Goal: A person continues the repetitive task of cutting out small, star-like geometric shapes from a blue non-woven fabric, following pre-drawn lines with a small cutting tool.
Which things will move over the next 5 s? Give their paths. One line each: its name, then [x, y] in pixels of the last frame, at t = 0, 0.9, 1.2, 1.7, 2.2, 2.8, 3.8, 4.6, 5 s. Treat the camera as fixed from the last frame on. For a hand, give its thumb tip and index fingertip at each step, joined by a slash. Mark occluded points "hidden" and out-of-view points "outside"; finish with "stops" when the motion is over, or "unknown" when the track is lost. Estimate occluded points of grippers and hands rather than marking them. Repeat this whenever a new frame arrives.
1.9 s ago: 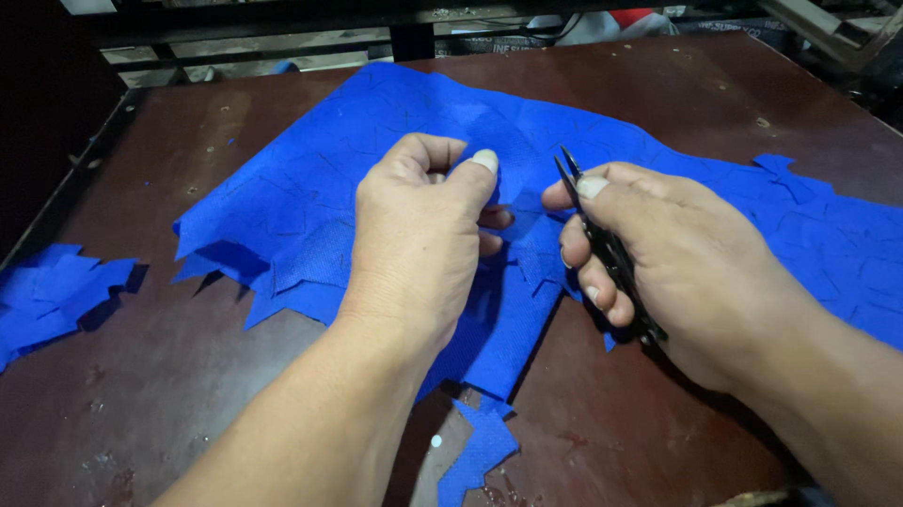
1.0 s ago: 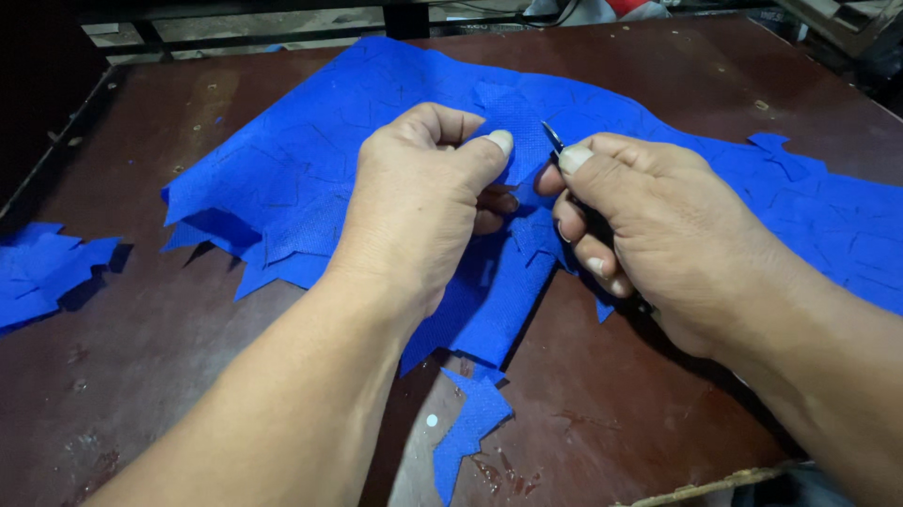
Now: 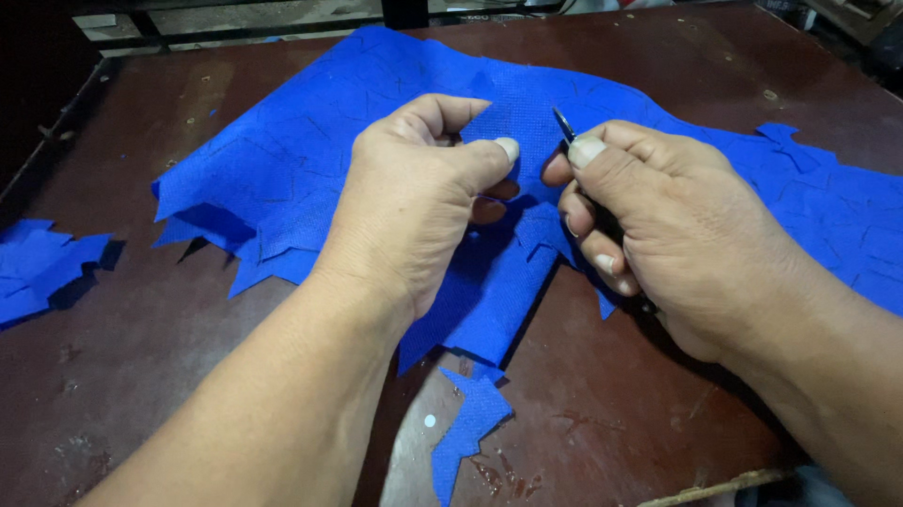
black thread snips: [602, 214] [603, 215] [603, 214] [605, 213] [608, 210] [631, 188] [652, 179] [589, 217] [590, 221]
small blue fabric cutout: [516, 132] [525, 143] [528, 145] [543, 155] [549, 158] [556, 173] [558, 150] [480, 104] [497, 105]
left hand: [512, 145]/[504, 119] [527, 165]/[519, 134] [532, 167]/[516, 128] [540, 178]/[532, 133] [548, 182]/[541, 143] [522, 198]/[570, 165] [557, 154]/[519, 115] [484, 108]/[458, 136] [503, 120]/[473, 142]
right hand: [576, 143]/[552, 176] [576, 145]/[580, 187] [577, 141]/[584, 188] [578, 140]/[587, 184] [583, 141]/[596, 179] [577, 136]/[589, 135] [600, 140]/[619, 129] [558, 152]/[516, 185] [558, 145]/[527, 188]

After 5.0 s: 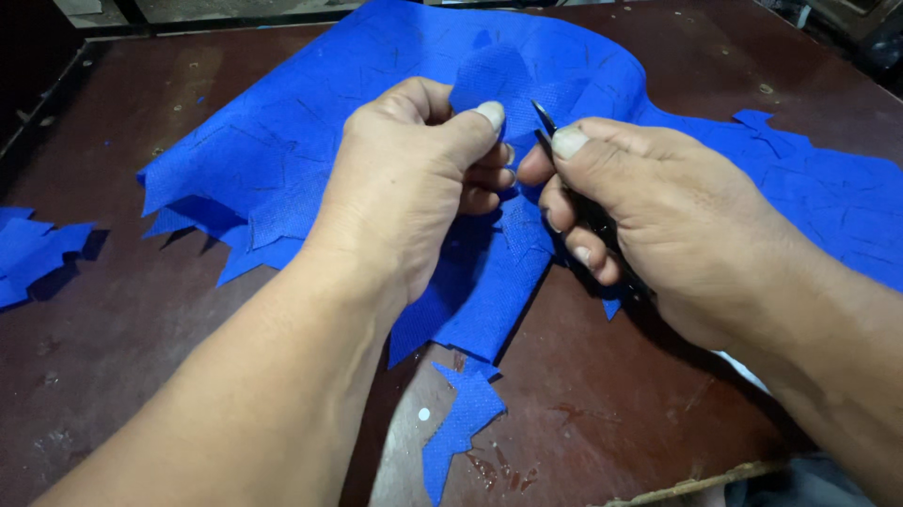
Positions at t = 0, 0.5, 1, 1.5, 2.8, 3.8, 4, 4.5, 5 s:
small blue fabric cutout: [494, 92] [495, 92] [494, 94] [500, 98] [488, 103] [498, 113] [501, 117] [507, 119] [511, 121]
left hand: [500, 107]/[469, 129] [504, 105]/[469, 133] [503, 107]/[468, 138] [508, 117]/[466, 143] [490, 107]/[469, 133] [480, 99]/[475, 110] [488, 105]/[480, 115] [495, 109]/[484, 122] [497, 115]/[489, 108]
right hand: [556, 133]/[524, 177] [552, 136]/[533, 176] [547, 139]/[534, 177] [547, 138]/[535, 176] [555, 133]/[528, 180] [542, 147]/[518, 201] [541, 151]/[521, 203] [538, 164]/[523, 205] [537, 160]/[527, 201]

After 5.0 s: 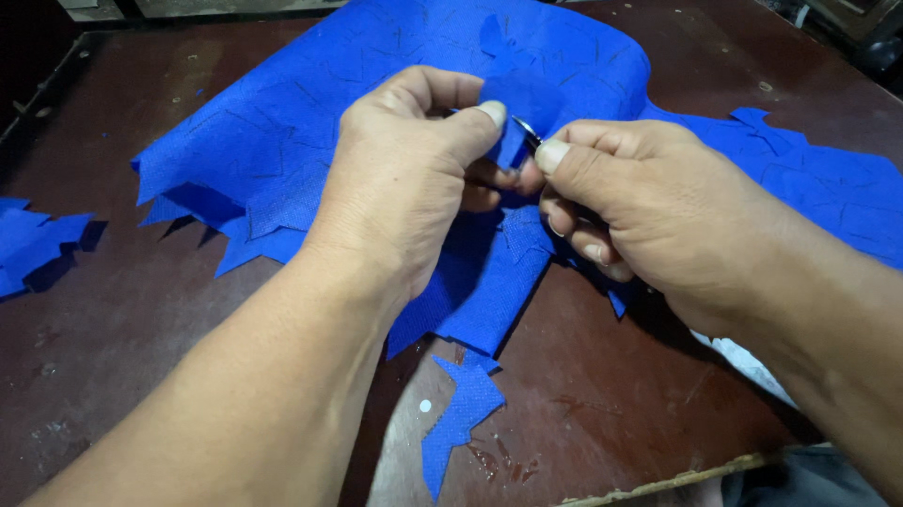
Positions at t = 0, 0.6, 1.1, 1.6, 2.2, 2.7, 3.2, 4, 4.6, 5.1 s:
small blue fabric cutout: [514, 113] [520, 104] [518, 97] [523, 101] [500, 101] [504, 99] [524, 102] [527, 111] stops
left hand: [500, 107]/[492, 99] [517, 105]/[488, 113] [516, 107]/[491, 116] [518, 112]/[493, 117] [497, 98]/[469, 110] [494, 115]/[471, 93] [509, 123]/[494, 90] [525, 114]/[495, 139] [535, 123]/[507, 144] [533, 128]/[502, 147]
right hand: [540, 152]/[529, 193] [551, 139]/[558, 198] [555, 135]/[558, 192] [549, 141]/[540, 191] [564, 127]/[533, 174] [558, 134]/[527, 181] [554, 127]/[520, 174] [557, 131]/[536, 174] [560, 130]/[555, 177] [557, 133]/[564, 179]

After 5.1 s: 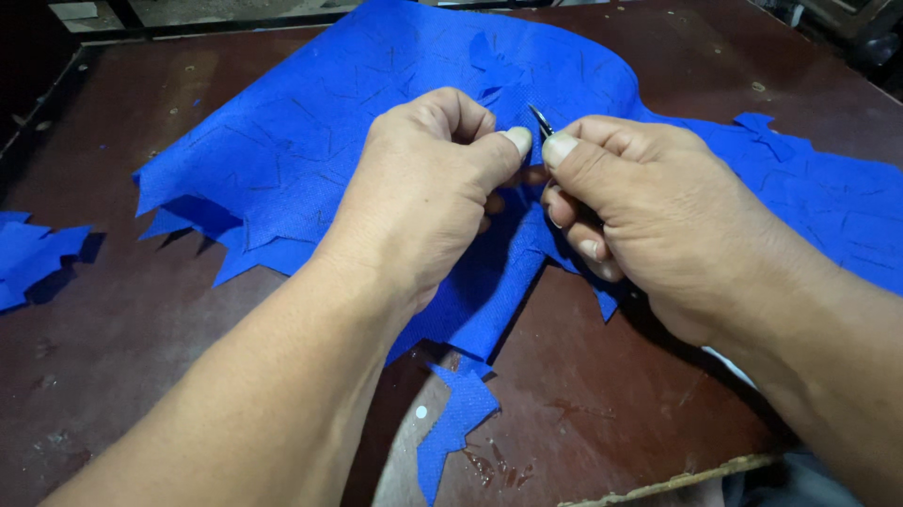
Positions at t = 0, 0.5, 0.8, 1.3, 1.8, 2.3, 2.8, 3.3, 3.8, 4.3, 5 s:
black thread snips: [584, 210] [588, 207] [583, 214] [579, 215] [581, 215] [584, 215] [584, 216] [585, 215] [604, 191] [603, 193] [590, 204]
small blue fabric cutout: [519, 115] [498, 128] [497, 140] [494, 138] [499, 139] [509, 147] [518, 155] [526, 160] [508, 126] stops
left hand: [523, 135]/[492, 154] [476, 131]/[486, 110] [470, 118]/[503, 90] [479, 93]/[477, 106] [485, 101]/[484, 118] [501, 108]/[493, 120] [512, 116]/[504, 123] [522, 123]/[510, 132] [478, 127]/[480, 89] [497, 143]/[487, 88] [503, 136]/[488, 100]
right hand: [547, 140]/[555, 185] [561, 136]/[527, 177] [545, 142]/[511, 194] [540, 147]/[518, 198] [542, 147]/[527, 195] [542, 146]/[539, 192] [540, 147]/[559, 203] [541, 143]/[559, 199] [584, 117]/[544, 157] [583, 122]/[544, 156] [562, 131]/[527, 171]

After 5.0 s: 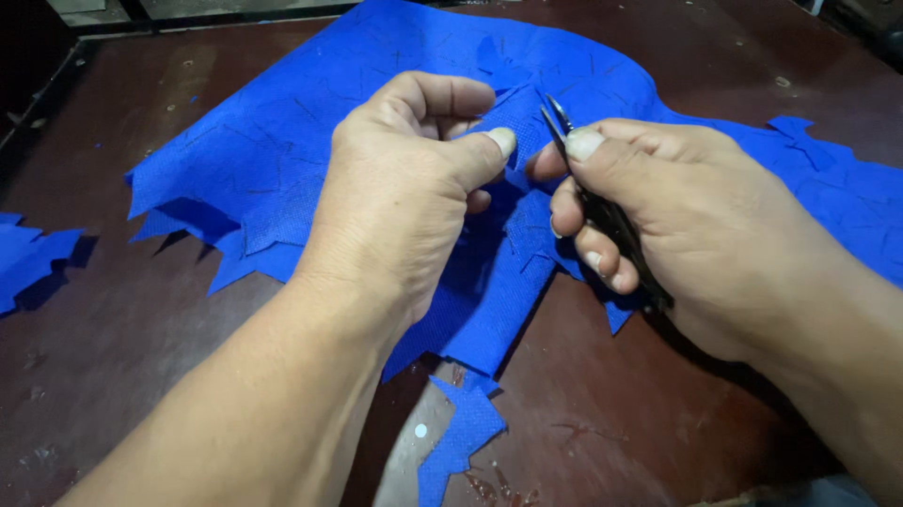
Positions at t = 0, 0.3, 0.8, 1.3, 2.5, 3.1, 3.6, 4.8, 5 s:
black thread snips: [602, 211] [600, 218] [596, 225] [594, 225] [613, 215] [588, 217] [528, 212] [526, 214] [515, 221]
large blue fabric sheet: [522, 201] [522, 201] [522, 201] [522, 201] [522, 201] [522, 201] [522, 201] [522, 201] [452, 179]
small blue fabric cutout: [518, 132] [513, 138] [511, 134] [513, 132] [472, 128] [369, 164] [230, 230] [48, 267] [48, 267]
left hand: [510, 138]/[494, 98] [494, 114]/[499, 100] [492, 119]/[490, 98] [495, 122]/[493, 98] [454, 121]/[442, 76] [367, 146]/[337, 104] [212, 201]/[189, 149] [203, 277]/[192, 254] [366, 304]/[298, 315]
right hand: [574, 132]/[536, 175] [565, 139]/[529, 181] [554, 147]/[523, 195] [553, 148]/[524, 199] [583, 134]/[549, 169] [561, 160]/[529, 193] [487, 248]/[514, 245] [495, 255]/[512, 243] [484, 271]/[534, 256]

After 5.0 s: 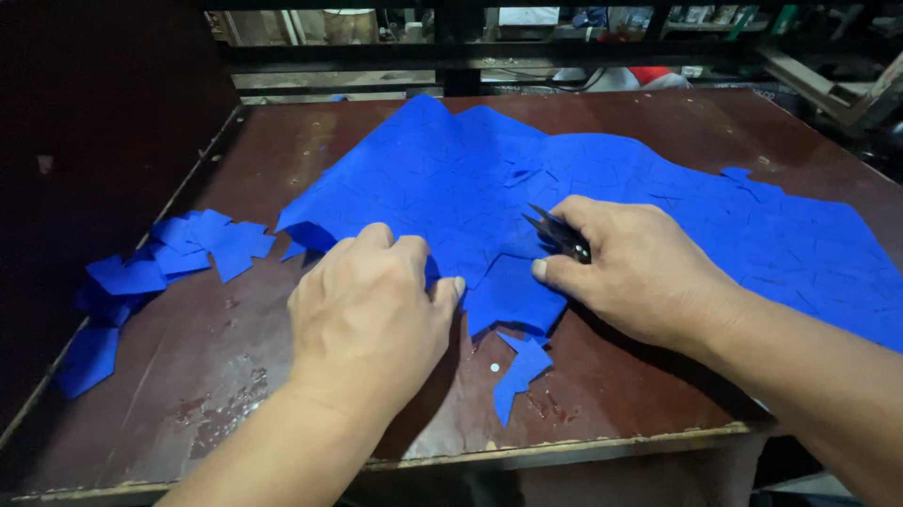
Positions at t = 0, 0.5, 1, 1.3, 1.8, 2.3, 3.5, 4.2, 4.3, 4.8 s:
black thread snips: [562, 235] [600, 220] [582, 221] [598, 202] [615, 203] [596, 273] [627, 239] [616, 195] [620, 201] [594, 279]
large blue fabric sheet: [525, 201] [532, 200] [531, 201] [540, 195] [556, 201] [549, 203] [548, 205] [550, 203] [550, 199] [553, 196]
left hand: [456, 284]/[409, 288] [455, 270]/[427, 276] [448, 246]/[441, 247] [467, 180]/[485, 226] [514, 185]/[503, 196] [506, 183]/[500, 194] [521, 188]/[514, 203] [486, 214]/[482, 201] [502, 203]/[498, 196] [504, 187]/[505, 188]
right hand: [538, 269]/[574, 260] [572, 237]/[578, 210] [569, 232]/[586, 242] [579, 212]/[593, 225] [603, 173]/[565, 191] [568, 210]/[537, 240] [610, 175]/[575, 206] [610, 160]/[590, 182] [613, 155]/[592, 176] [565, 220]/[531, 253]

